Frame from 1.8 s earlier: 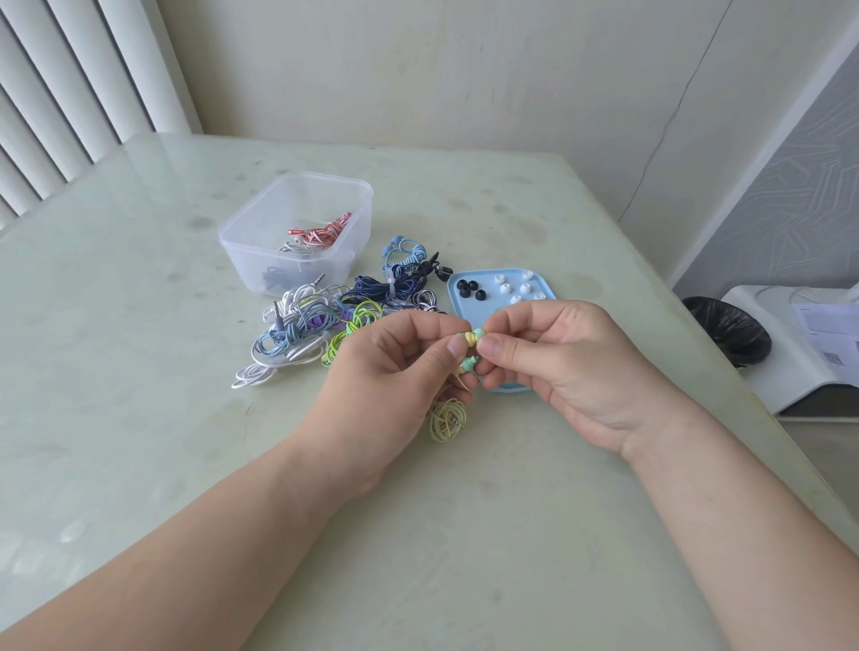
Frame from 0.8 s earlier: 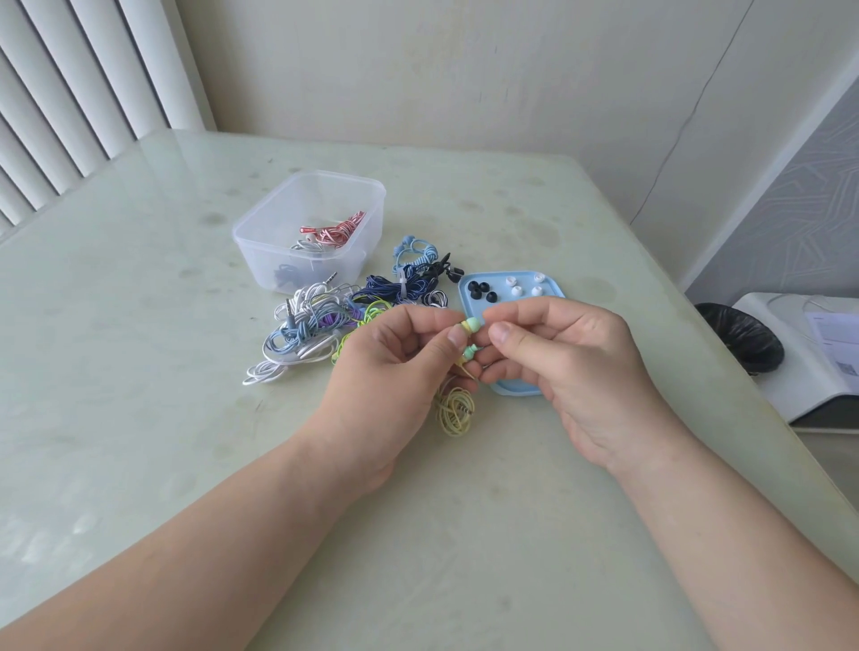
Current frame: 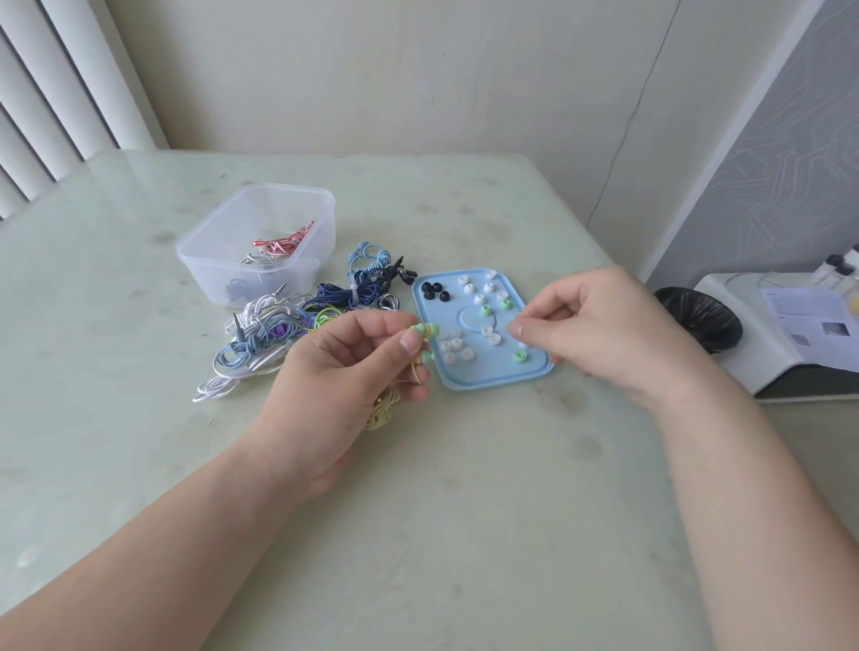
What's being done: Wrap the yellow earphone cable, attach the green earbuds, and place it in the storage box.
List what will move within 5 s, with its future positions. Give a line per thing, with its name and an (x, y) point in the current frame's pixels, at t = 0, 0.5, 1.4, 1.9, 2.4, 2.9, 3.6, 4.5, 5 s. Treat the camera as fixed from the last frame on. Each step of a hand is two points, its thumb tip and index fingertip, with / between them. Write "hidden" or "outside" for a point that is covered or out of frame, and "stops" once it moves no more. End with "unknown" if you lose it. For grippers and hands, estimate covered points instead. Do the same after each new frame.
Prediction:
yellow earphones: (387, 400) (417, 401) (410, 402) (410, 400) (409, 403) (409, 404) (408, 394) (401, 339) (366, 285)
green ear tip: (431, 330) (421, 332) (415, 333) (412, 330) (413, 332) (409, 333) (404, 323) (363, 303) hidden
green ear tip: (521, 356) (494, 349) (439, 337) (433, 333) (433, 337) (435, 341) (423, 328) (386, 302) hidden
left hand: (415, 343)/(418, 335) (420, 356)/(418, 327) (420, 354)/(412, 321) (416, 350)/(410, 319) (418, 355)/(415, 321) (417, 352)/(413, 327) (408, 345)/(401, 321) (374, 317)/(372, 281) (383, 309)/(364, 264)
right hand: (510, 325)/(519, 331) (479, 336)/(481, 331) (448, 335)/(440, 315) (442, 342)/(440, 334) (439, 351)/(440, 341) (439, 352)/(440, 351) (432, 340)/(434, 321) (405, 354)/(403, 326) (385, 221)/(381, 287)

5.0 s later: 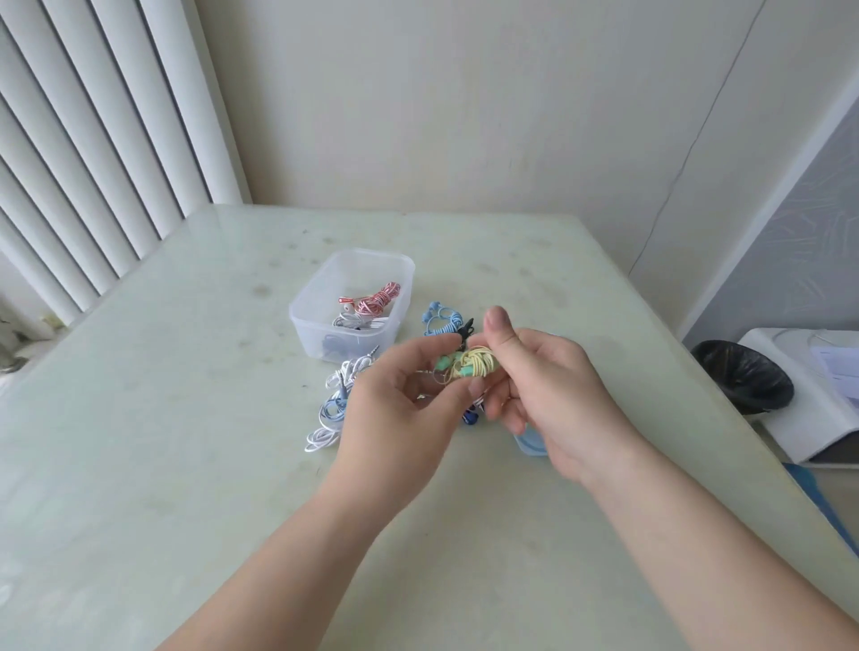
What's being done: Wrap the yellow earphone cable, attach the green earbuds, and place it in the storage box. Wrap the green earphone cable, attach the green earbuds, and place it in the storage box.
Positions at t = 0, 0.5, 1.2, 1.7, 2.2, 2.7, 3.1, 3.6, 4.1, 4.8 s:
yellow earphones: (470, 364) (415, 328) (357, 290) stops
green earphones: (415, 385) (415, 385) (395, 415) (398, 358) (436, 297) (497, 378) (436, 418) (467, 522) (441, 509) (464, 469)
left hand: (478, 381)/(464, 342) (346, 265)/(343, 262) (412, 396)/(413, 383) (404, 384)/(388, 346) (427, 348)/(447, 294) (517, 377)/(525, 349) (492, 338)/(502, 332) (492, 385)/(504, 427) (456, 416)/(464, 413) (484, 377)/(486, 380)
right hand: (490, 311)/(472, 359) (404, 276)/(400, 296) (444, 343)/(436, 356) (478, 409)/(471, 417) (445, 388)/(461, 318) (477, 414)/(458, 361) (514, 424)/(482, 411) (503, 434)/(491, 415) (535, 415)/(524, 401) (501, 405)/(503, 397)

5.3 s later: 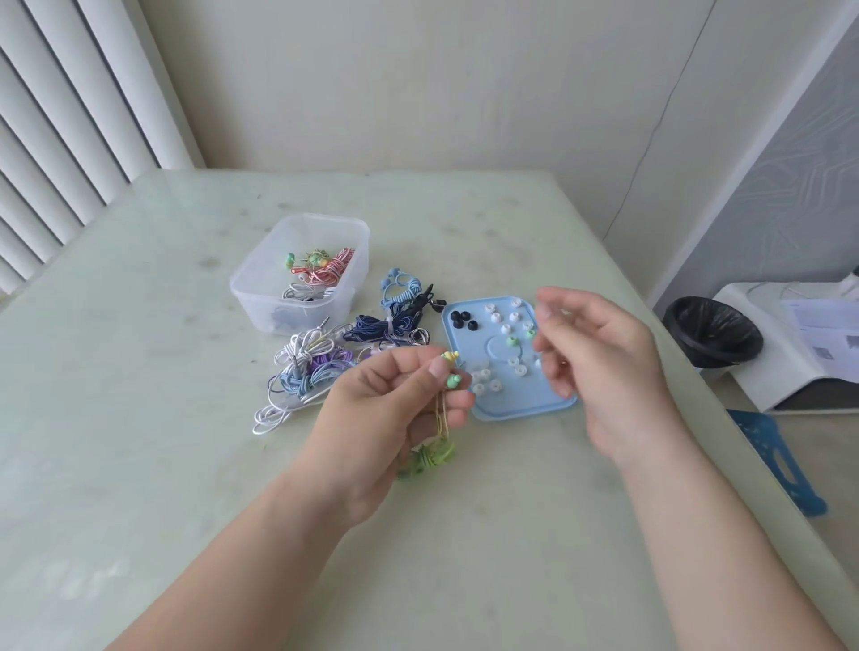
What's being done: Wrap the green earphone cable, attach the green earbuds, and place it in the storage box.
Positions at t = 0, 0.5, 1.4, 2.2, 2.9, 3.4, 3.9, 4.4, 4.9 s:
green earphones: (432, 451) (453, 469) (435, 464) (430, 451) (431, 452) (430, 449) (436, 452) (432, 451) (426, 443)
green ear tip: (530, 332) (530, 332) hidden (444, 352) (431, 358) (429, 358) (441, 351) (429, 345) (430, 344)
green ear tip: (513, 341) (513, 341) (513, 341) (513, 341) (513, 341) (513, 341) (513, 341) (502, 327) (452, 348)
left hand: (442, 369)/(451, 366) (453, 391)/(458, 384) (436, 377)/(447, 366) (423, 366)/(432, 358) (417, 365)/(424, 366) (416, 368)/(420, 354) (426, 374)/(429, 356) (426, 374)/(423, 346) (423, 369)/(418, 342)
right hand: (538, 310)/(537, 297) (553, 328)/(546, 331) (500, 322)/(492, 313) (454, 366)/(445, 349) (436, 371)/(437, 361) (447, 361)/(436, 358) (544, 312)/(528, 309) (506, 326)/(506, 335) (461, 362)/(454, 345)

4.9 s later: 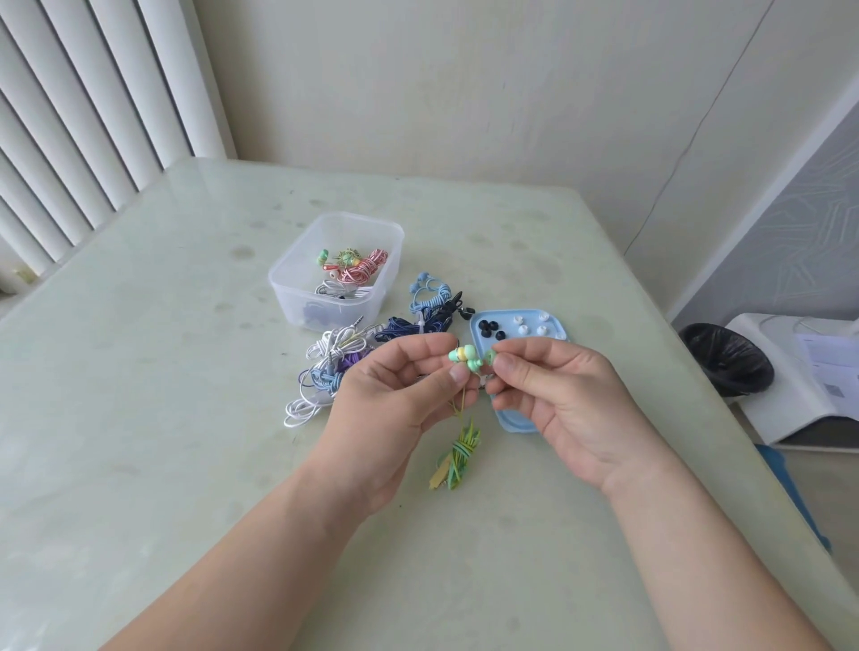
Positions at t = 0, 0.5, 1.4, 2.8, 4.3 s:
green ear tip: (491, 357) (486, 358) (467, 362) (478, 381) (481, 372)
left hand: (462, 376)/(455, 349) (460, 378)/(452, 353) (457, 375)/(446, 354) (463, 389)/(470, 372) (459, 375)/(461, 351)
right hand: (500, 372)/(492, 354) (494, 373)/(485, 356) (476, 373)/(475, 360) (484, 391)/(487, 382) (464, 418)/(465, 381)

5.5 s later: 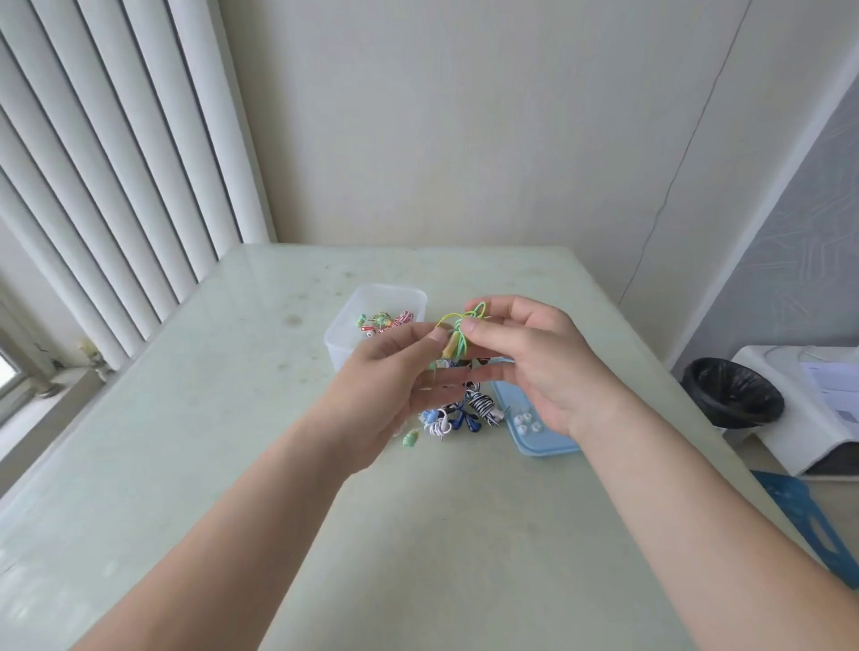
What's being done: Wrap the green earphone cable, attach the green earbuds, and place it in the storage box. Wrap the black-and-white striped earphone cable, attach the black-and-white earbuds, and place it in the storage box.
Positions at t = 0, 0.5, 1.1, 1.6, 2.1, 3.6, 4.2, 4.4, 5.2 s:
green earphones: (459, 333) (406, 233) (385, 287) (371, 322) stops
black-and-white striped earphones: (485, 407) (485, 407) (485, 407) (478, 402) (465, 402) (472, 467) (462, 453) (462, 455) (459, 448)
black ear tip: (514, 377) (514, 377) (514, 377) (514, 377) (514, 377) (514, 377) (509, 375) (504, 378) (477, 392)
left hand: (442, 338)/(462, 339) (404, 246)/(403, 249) (385, 300)/(389, 282) (441, 390)/(457, 396) (408, 399)/(417, 410) (472, 419)/(478, 410) (477, 409)/(486, 396) (477, 414)/(485, 397) (464, 407)/(464, 399)
right hand: (464, 327)/(464, 315) (422, 286)/(419, 283) (437, 316)/(431, 313) (483, 404)/(489, 403) (480, 413)/(501, 408) (483, 478)/(491, 467) (516, 374)/(514, 380) (526, 372)/(515, 371) (483, 401)/(478, 396)

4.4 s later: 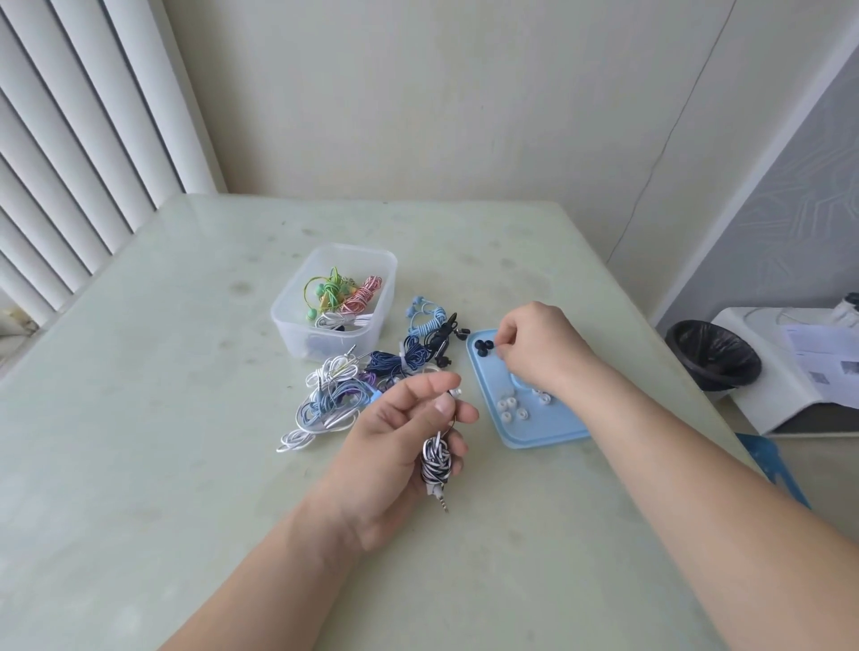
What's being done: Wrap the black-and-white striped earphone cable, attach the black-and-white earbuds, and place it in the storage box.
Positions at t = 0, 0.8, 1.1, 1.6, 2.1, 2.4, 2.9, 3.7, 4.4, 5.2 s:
black-and-white striped earphones: (436, 459) (432, 451) (435, 453) (437, 457) (439, 458) (437, 456) (433, 452) (433, 451) (464, 421) (421, 460)
black ear tip: (488, 357) (455, 383) (455, 387) (451, 391) (448, 391) (448, 388) (438, 388) (446, 388) (491, 375) (438, 481)
left hand: (454, 409)/(465, 387) (439, 400)/(439, 388) (439, 402)/(440, 391) (442, 401)/(439, 399) (439, 403)/(437, 402) (438, 402)/(434, 399) (434, 402)/(430, 398) (428, 398)/(435, 381) (451, 416)/(442, 415) (429, 397)/(430, 385)
right hand: (512, 348)/(500, 348) (462, 394)/(456, 388) (461, 395)/(456, 397) (457, 397)/(458, 397) (455, 396)/(454, 397) (458, 395)/(454, 384) (456, 405)/(441, 385) (436, 421)/(434, 396) (467, 393)/(474, 370) (488, 344)/(493, 347)

